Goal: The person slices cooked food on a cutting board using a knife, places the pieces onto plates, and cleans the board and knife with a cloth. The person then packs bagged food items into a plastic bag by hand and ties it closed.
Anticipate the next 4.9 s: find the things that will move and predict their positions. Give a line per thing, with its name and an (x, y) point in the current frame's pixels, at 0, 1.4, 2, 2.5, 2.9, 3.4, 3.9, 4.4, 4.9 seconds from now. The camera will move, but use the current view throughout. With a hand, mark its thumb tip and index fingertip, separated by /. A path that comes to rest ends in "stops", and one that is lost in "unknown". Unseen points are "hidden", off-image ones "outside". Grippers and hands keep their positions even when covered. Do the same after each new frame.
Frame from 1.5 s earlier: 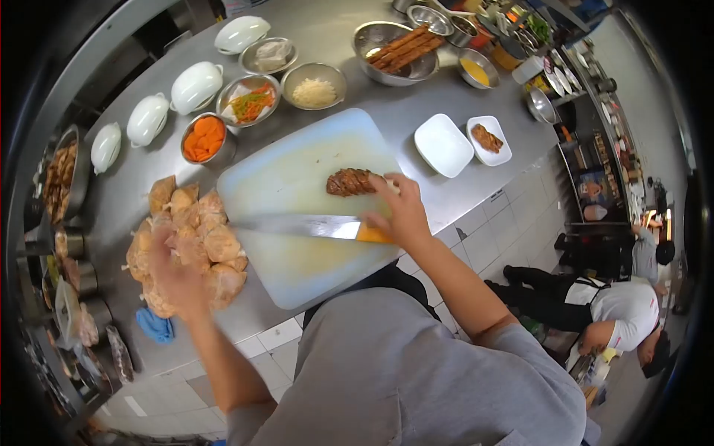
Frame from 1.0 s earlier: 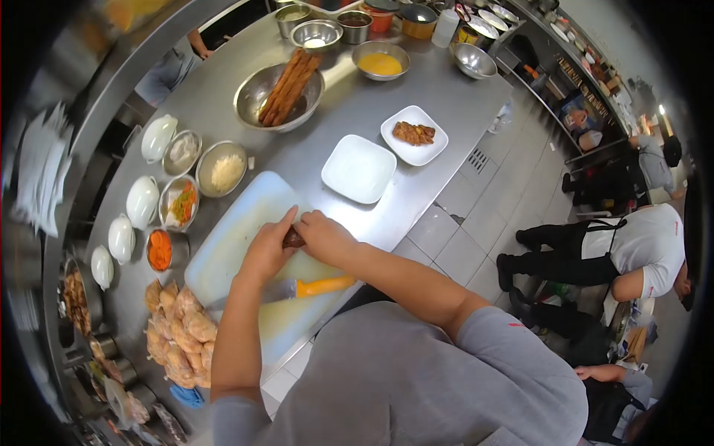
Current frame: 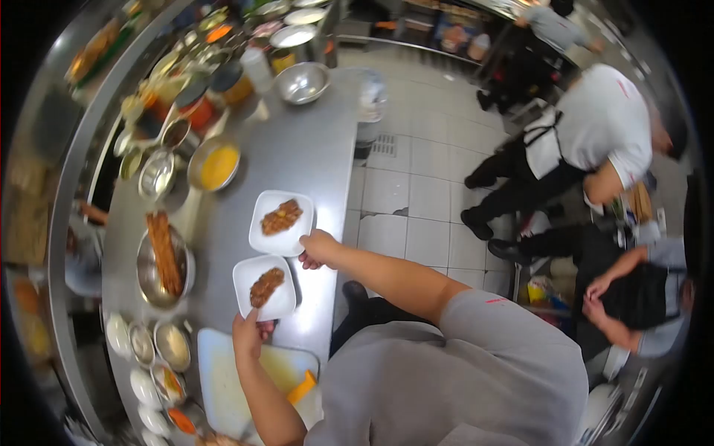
sliced browned meat: (266, 287) (407, 119) (458, 45) (454, 7) outside outside hidden hidden hidden
white square plate: (264, 288) (406, 119) (456, 46) (453, 7) outside outside hidden hidden hidden
white square plate with sliced meat: (281, 222) (490, 128) (501, 81) (493, 36) (481, 1) (477, 0) (477, 0) hidden hidden
left hand: (254, 310)/(258, 306) (397, 129)/(401, 133) (445, 43)/(447, 47) (447, 6)/(449, 9) outside outside (481, 29)/(486, 32) (481, 44)/(480, 52) (512, 155)/(515, 174)
right hand: (302, 237)/(302, 248) (498, 141)/(494, 144) (503, 87)/(499, 88) (498, 38)/(495, 39) (483, 1)/(480, 2) (477, 0)/(474, 4) (479, 98)/(475, 105) (501, 104)/(494, 110) (395, 138)/(387, 142)

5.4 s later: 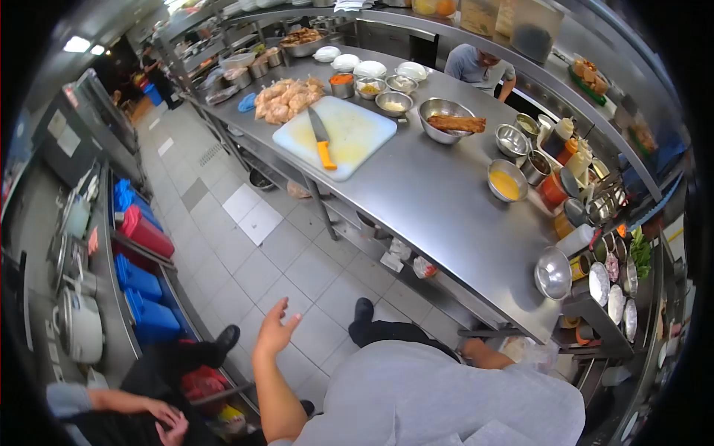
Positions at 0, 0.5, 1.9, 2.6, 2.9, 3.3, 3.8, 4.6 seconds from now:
large knife with yellow handle: (320, 136) (320, 136) (377, 161) (249, 114) (273, 119) (341, 130) (336, 156) (425, 209)
blue cloth: (248, 103) (248, 103) (344, 159) (266, 126) (234, 104) (244, 100) stops
white square dish: hidden hidden hidden hidden hidden hidden outside (390, 152)
left hand: (297, 314)/(281, 298) (257, 219)/(244, 207) (322, 146)/(329, 144) (259, 108)/(259, 107) (228, 87)/(225, 87) (248, 6)/(248, 2) outside (376, 158)/(370, 145)
right hand: (460, 347)/(466, 343) (325, 199)/(329, 198) (346, 185)/(350, 191) (268, 123)/(273, 115) (286, 123)/(293, 115) (319, 155)/(328, 152) (306, 180)/(314, 181) (381, 228)/(392, 238)

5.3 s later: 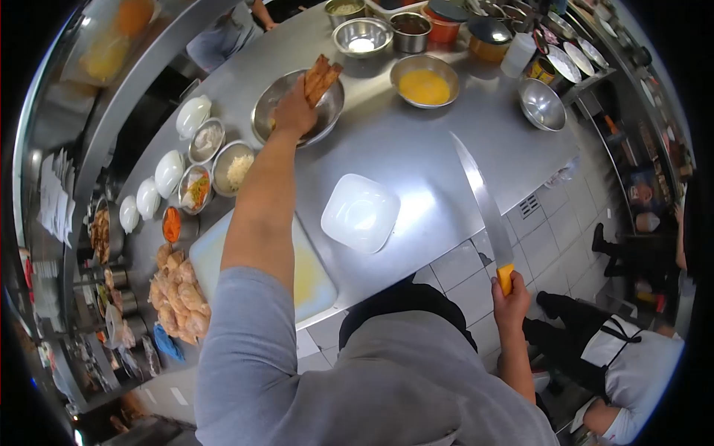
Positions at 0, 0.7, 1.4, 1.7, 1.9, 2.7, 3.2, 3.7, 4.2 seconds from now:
large knife with yellow handle: (489, 214) (371, 208) (316, 252) (294, 249) (294, 248) (239, 280) (243, 288) (227, 279) (228, 283)
bunch of fried spring rolls: (315, 84) (259, 284) (257, 281) (254, 270) (250, 279) (250, 279) (249, 280) (256, 266) (249, 279)
left hand: (315, 105)/(298, 71) (281, 287)/(240, 275) (274, 287)/(236, 269) (266, 275)/(236, 254) (235, 292)/(211, 279) (213, 318)/(199, 315) (239, 307)/(217, 297) (255, 296)/(234, 280) (239, 307)/(218, 295)
right hand: (495, 277)/(506, 272) (413, 271)/(423, 260) (363, 294)/(370, 280) (333, 283)/(344, 270) (333, 280)/(344, 265) (296, 321)/(275, 302) (296, 323)/(270, 302) (272, 307)/(248, 286) (273, 315)/(248, 296)

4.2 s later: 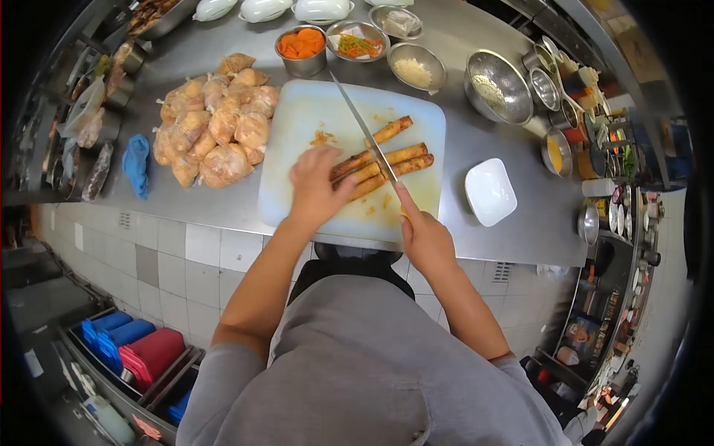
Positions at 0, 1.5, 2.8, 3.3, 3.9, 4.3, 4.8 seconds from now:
large knife with yellow handle: (377, 151) (456, 167) (423, 157) (413, 148) (453, 225) (460, 219) (527, 289)
bunch of fried spring rolls: (374, 164) (392, 160) (384, 158) (387, 155) (400, 155) (433, 140) (495, 192)
left hand: (353, 183)/(343, 152) (417, 178)/(413, 122) (407, 170)/(397, 140) (407, 170)/(396, 140) (437, 166)/(436, 122) (464, 151)/(456, 127) (507, 201)/(506, 172)
right hand: (403, 219)/(398, 183) (461, 228)/(467, 198) (453, 234)/(444, 190) (436, 212)/(424, 171) (461, 265)/(462, 242) (471, 257)/(467, 231) (539, 335)/(540, 304)

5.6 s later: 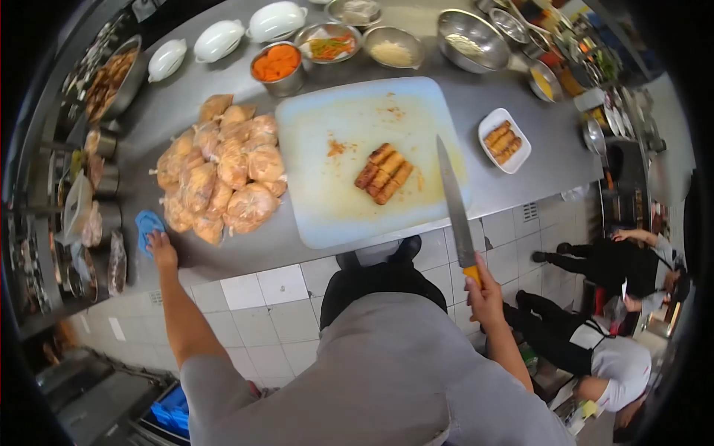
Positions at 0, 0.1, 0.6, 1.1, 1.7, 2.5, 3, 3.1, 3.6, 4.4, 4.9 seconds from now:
large knife with yellow handle: (459, 217) (451, 229) (430, 232) (478, 221) (554, 221) (407, 172) (469, 202) (481, 205) (495, 233) (504, 225) (462, 211)
blue cloth: (148, 229) (147, 224) (162, 240) (162, 240) (162, 240) (143, 225) (184, 105) (270, 90) (375, 121) (404, 117) (347, 106)
cut spring roll halves: (384, 173) (384, 173) (398, 162) (473, 144) (527, 140) hidden hidden hidden hidden hidden hidden
left hand: (164, 231)/(155, 228) (156, 226)/(146, 226) (420, 177)/(407, 149) (480, 145)/(474, 124) (477, 148)/(465, 121) (151, 227)/(136, 238) (185, 117)/(167, 97) (258, 101)/(254, 71) (370, 127)/(368, 103) (430, 125)/(439, 113) (357, 117)/(344, 86)
right hand: (469, 278)/(477, 251) (462, 283)/(469, 257) (444, 285)/(447, 258) (486, 262)/(486, 232) (546, 278)/(554, 262) (451, 220)/(448, 199) (469, 263)/(481, 246) (475, 267)/(488, 250) (486, 288)/(499, 274) (499, 283)/(513, 266) (467, 254)/(472, 233)

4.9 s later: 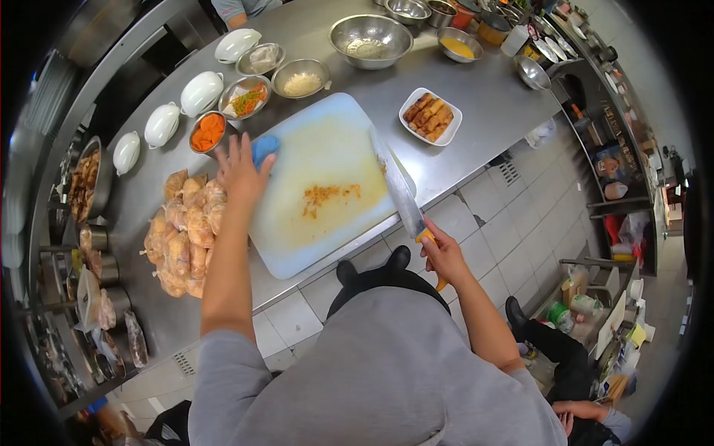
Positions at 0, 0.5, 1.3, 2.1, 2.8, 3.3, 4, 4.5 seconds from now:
large knife with yellow handle: (404, 201) (369, 214) (361, 225) (509, 203) (576, 186) (602, 123) (597, 119) (609, 140)
blue cloth: (262, 151) (251, 163) (251, 163) (429, 188) (455, 188) (523, 118) (606, 126) (602, 111)
left hand: (275, 156)/(256, 135) (351, 173)/(310, 162) (289, 160)/(262, 148) (425, 190)/(424, 174) (465, 185)/(465, 173) (529, 126)/(530, 117) (604, 129)/(604, 123) (602, 116)/(599, 109)
right hand: (422, 238)/(423, 218) (386, 242)/(387, 218) (386, 249)/(380, 228) (520, 241)/(517, 221) (581, 211)/(578, 201) (598, 141)/(604, 133) (603, 139)/(601, 138) (615, 164)/(616, 156)

